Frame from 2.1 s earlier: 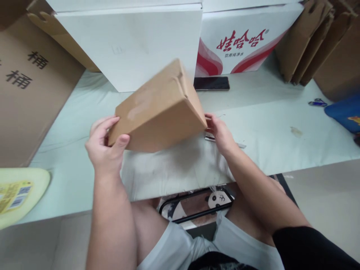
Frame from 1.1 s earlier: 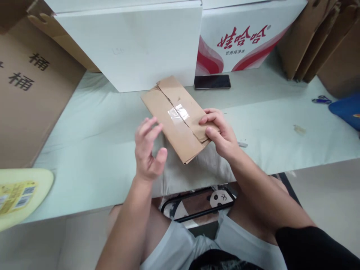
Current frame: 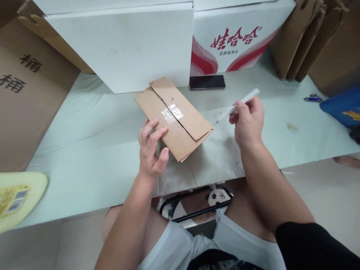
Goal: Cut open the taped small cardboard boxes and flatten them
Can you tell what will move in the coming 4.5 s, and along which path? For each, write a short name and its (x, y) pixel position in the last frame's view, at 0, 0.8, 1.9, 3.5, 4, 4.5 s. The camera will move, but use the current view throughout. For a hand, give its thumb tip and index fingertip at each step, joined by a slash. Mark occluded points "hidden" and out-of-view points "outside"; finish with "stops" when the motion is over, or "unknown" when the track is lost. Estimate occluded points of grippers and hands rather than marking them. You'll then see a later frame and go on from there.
small brown cardboard box: (173, 120) (169, 120) (173, 121) (175, 113) (175, 132) (160, 114)
silver utility knife: (237, 106) (199, 132) (257, 151) hidden hidden hidden
left hand: (167, 149)/(168, 128) (169, 150)/(169, 129) (169, 150)/(170, 130) (134, 141)/(127, 123) (115, 146)/(123, 122) (90, 134)/(110, 115)
right hand: (237, 100)/(241, 106) (190, 133)/(189, 134) (247, 142)/(245, 152) (200, 119)/(202, 109) (217, 110)/(215, 106) (225, 106)/(220, 106)

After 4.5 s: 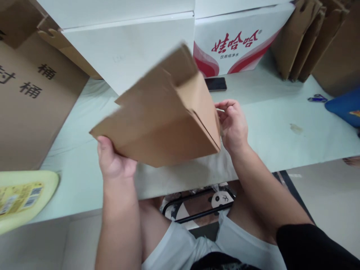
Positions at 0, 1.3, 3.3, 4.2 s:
small brown cardboard box: (163, 116) hidden (171, 120) (164, 132)
right hand: (225, 107)/(221, 108) (212, 122)/(209, 120) (231, 110)/(215, 103) (217, 119)/(213, 102)

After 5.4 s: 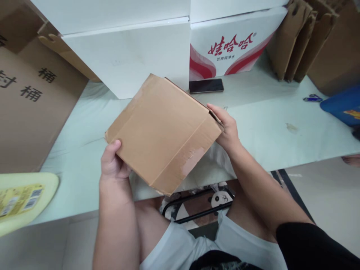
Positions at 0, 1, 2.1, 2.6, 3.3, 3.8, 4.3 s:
small brown cardboard box: (164, 133) (165, 114) (155, 94) outside (307, 52) stops
small brown cardboard box: (71, 54) (71, 54) (71, 54) (71, 54) (71, 54) (71, 54) (41, 84)
left hand: (120, 139)/(122, 131) (146, 132)/(136, 123) (124, 131)/(129, 126) (135, 134)/(138, 135) (112, 134)/(118, 137) (51, 154)/(63, 156) (42, 161)/(49, 164)
right hand: (207, 120)/(202, 107) (204, 124)/(200, 104) (199, 137)/(193, 125) outside (271, 85)/(266, 79) (96, 126)/(91, 122) (70, 100)/(52, 98)

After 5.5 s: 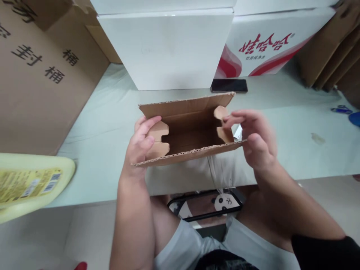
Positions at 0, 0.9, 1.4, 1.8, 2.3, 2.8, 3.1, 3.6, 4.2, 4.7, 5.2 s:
small brown cardboard box: hidden (198, 132) (163, 87) (189, 107) (193, 119) (194, 121) (194, 121) (196, 121) (207, 124) (208, 124) (210, 124)
silver utility knife: (237, 132) (237, 132) (237, 132) (237, 132) (237, 132) (237, 132) (245, 119) (249, 108) (249, 126) (253, 133) (287, 128)
right hand: (244, 138)/(228, 114) (239, 122)/(228, 114) (239, 118)/(229, 108) (238, 132)/(223, 109) (231, 132)/(213, 120) (225, 128)/(216, 120) (233, 131)/(234, 127) (249, 116)/(243, 112) (243, 130)/(244, 131) (245, 138)/(249, 141) (278, 129)/(283, 132)

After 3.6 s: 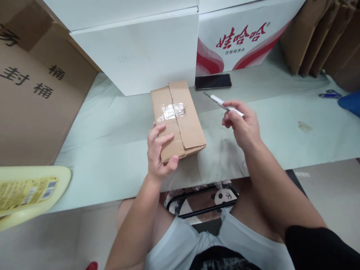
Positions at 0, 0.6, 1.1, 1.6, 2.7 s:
small brown cardboard box: (178, 122) (188, 124) (189, 124) (191, 124) (165, 115)
silver utility knife: (225, 105) (211, 125) (213, 132) (243, 125) (237, 106)
left hand: (178, 157)/(174, 137) (199, 162)/(191, 140) (200, 162)/(190, 140) (198, 161)/(189, 139) (123, 141)/(134, 124)
right hand: (225, 113)/(221, 109) (208, 129)/(211, 130) (209, 136)/(212, 140) (236, 126)/(239, 128) (225, 116)/(229, 104)

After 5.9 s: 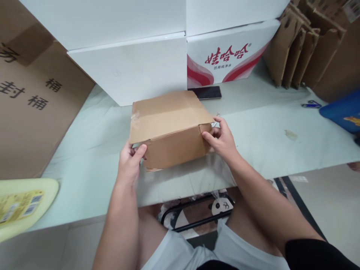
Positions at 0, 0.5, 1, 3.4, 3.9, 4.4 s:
small brown cardboard box: (172, 130) (175, 138) (178, 148) hidden hidden (166, 150)
left hand: (147, 145)/(141, 139) (144, 144)/(142, 138) (143, 153)/(146, 147) unknown
right hand: (200, 133)/(207, 121) (206, 153)/(199, 150) (210, 132)/(217, 112) unknown

